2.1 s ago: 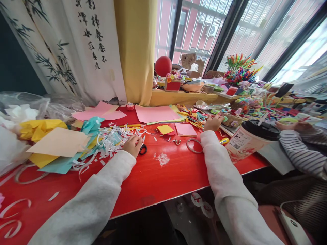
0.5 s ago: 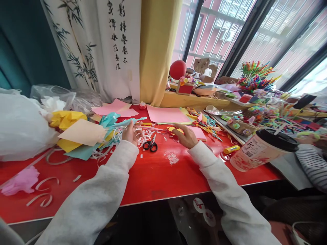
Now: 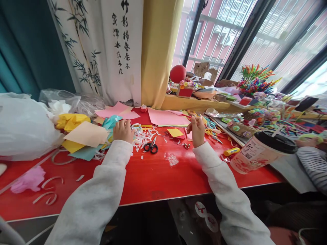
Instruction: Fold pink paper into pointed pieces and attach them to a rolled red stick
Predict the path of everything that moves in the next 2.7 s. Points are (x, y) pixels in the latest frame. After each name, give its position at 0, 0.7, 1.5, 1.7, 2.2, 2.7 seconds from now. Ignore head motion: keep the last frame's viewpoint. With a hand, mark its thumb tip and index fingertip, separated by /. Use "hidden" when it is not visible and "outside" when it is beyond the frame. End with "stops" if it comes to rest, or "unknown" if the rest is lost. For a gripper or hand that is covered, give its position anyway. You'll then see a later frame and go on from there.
red stick with pink pointed paper: (187, 116) (198, 111) (167, 127) (171, 111) (165, 128) (171, 122)
light blue pointed paper piece: (118, 120) (125, 115) (153, 128) (151, 124) (154, 129) (165, 126)
left hand: (135, 130)/(133, 124) (127, 115)/(127, 117) (151, 128)/(149, 129) (150, 127)/(149, 125) (155, 132)/(153, 132) (159, 132)/(152, 124)
right hand: (193, 118)/(192, 121) (182, 122)/(187, 123) (168, 127)/(165, 132) (172, 125)/(166, 126) (159, 135)/(160, 129) (168, 133)/(168, 121)

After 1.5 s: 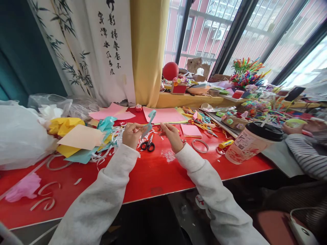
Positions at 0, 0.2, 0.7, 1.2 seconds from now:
red stick with pink pointed paper: (161, 125) (165, 109) (160, 125) (165, 119)
light blue pointed paper piece: (148, 126) (146, 123) (149, 127) (159, 123)
left hand: (146, 126)/(144, 128) (145, 126)/(144, 124) (150, 130)/(149, 131) (154, 130)/(147, 122)
right hand: (163, 124)/(160, 129) (167, 122)/(160, 123) (154, 132)/(155, 127) (162, 130)/(162, 119)

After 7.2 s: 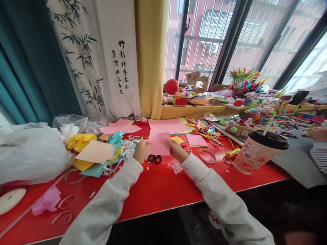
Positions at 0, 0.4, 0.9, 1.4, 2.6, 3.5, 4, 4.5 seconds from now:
pink square paper sheet: (159, 143) (161, 146) (161, 150) (160, 151) (162, 153) (167, 149) (164, 156) (166, 163)
left hand: (154, 140)/(153, 145) (156, 139)/(162, 137) (158, 142)/(158, 141) (157, 143)/(158, 142) (161, 145)/(158, 150) (169, 153)/(163, 156) (159, 145)/(158, 148) (164, 152)/(162, 156)

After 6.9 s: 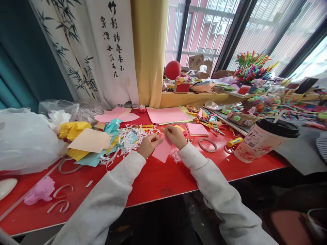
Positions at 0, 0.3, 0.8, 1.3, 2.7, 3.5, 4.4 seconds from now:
pink square paper sheet: (163, 148) (173, 135) (164, 152) (172, 142) (163, 144) (163, 141) (164, 146)
left hand: (163, 139)/(156, 144) (170, 148)/(163, 153) (162, 138)/(161, 140) (166, 145)/(160, 148) (168, 146)/(160, 135) (158, 135)/(158, 128) (159, 141)/(165, 134)
right hand: (162, 129)/(167, 135) (178, 119)/(181, 126) (158, 135)/(166, 139) (170, 125)/(175, 132) unknown

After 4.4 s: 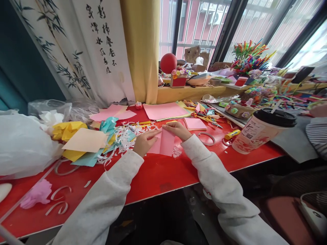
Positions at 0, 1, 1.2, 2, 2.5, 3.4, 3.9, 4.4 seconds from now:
pink square paper sheet: (162, 142) (162, 145) (161, 145) (161, 145) (163, 148) (160, 143) (156, 140) (155, 142)
left hand: (157, 137)/(162, 130) (160, 136)/(159, 133) (160, 136)/(160, 134) (161, 138)/(158, 139) (162, 137)/(155, 142) (160, 137)/(157, 141) (156, 132)/(154, 135) (156, 133)/(155, 136)
right hand: (162, 126)/(165, 132) (160, 131)/(160, 131) (159, 131)/(160, 132) (159, 132)/(159, 133) (159, 133)/(158, 133) (160, 129)/(158, 128) (160, 132)/(154, 125) (158, 133)/(155, 131)

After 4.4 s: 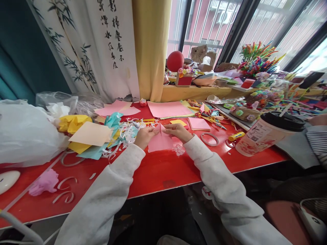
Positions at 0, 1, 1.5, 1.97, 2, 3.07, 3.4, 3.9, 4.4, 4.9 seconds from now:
pink square paper sheet: (160, 139) (161, 141) (163, 144) (163, 148) (163, 148) (156, 145) (156, 143) (159, 138) (157, 136) (158, 139)
left hand: (162, 130)/(160, 133) (162, 133)/(156, 138) (162, 132)/(161, 134) (161, 133)/(160, 135) (162, 133)/(160, 135) (158, 128)/(156, 133) (157, 127)/(154, 132) (161, 129)/(158, 129) (157, 128)/(157, 124) (160, 127)/(160, 122)
right hand: (163, 130)/(159, 128) (163, 135)/(174, 135) (162, 137)/(173, 137) (162, 141)/(174, 138) (163, 141)/(174, 138) (160, 141)/(170, 140) (163, 138)/(170, 138) (164, 131)/(162, 131) stops

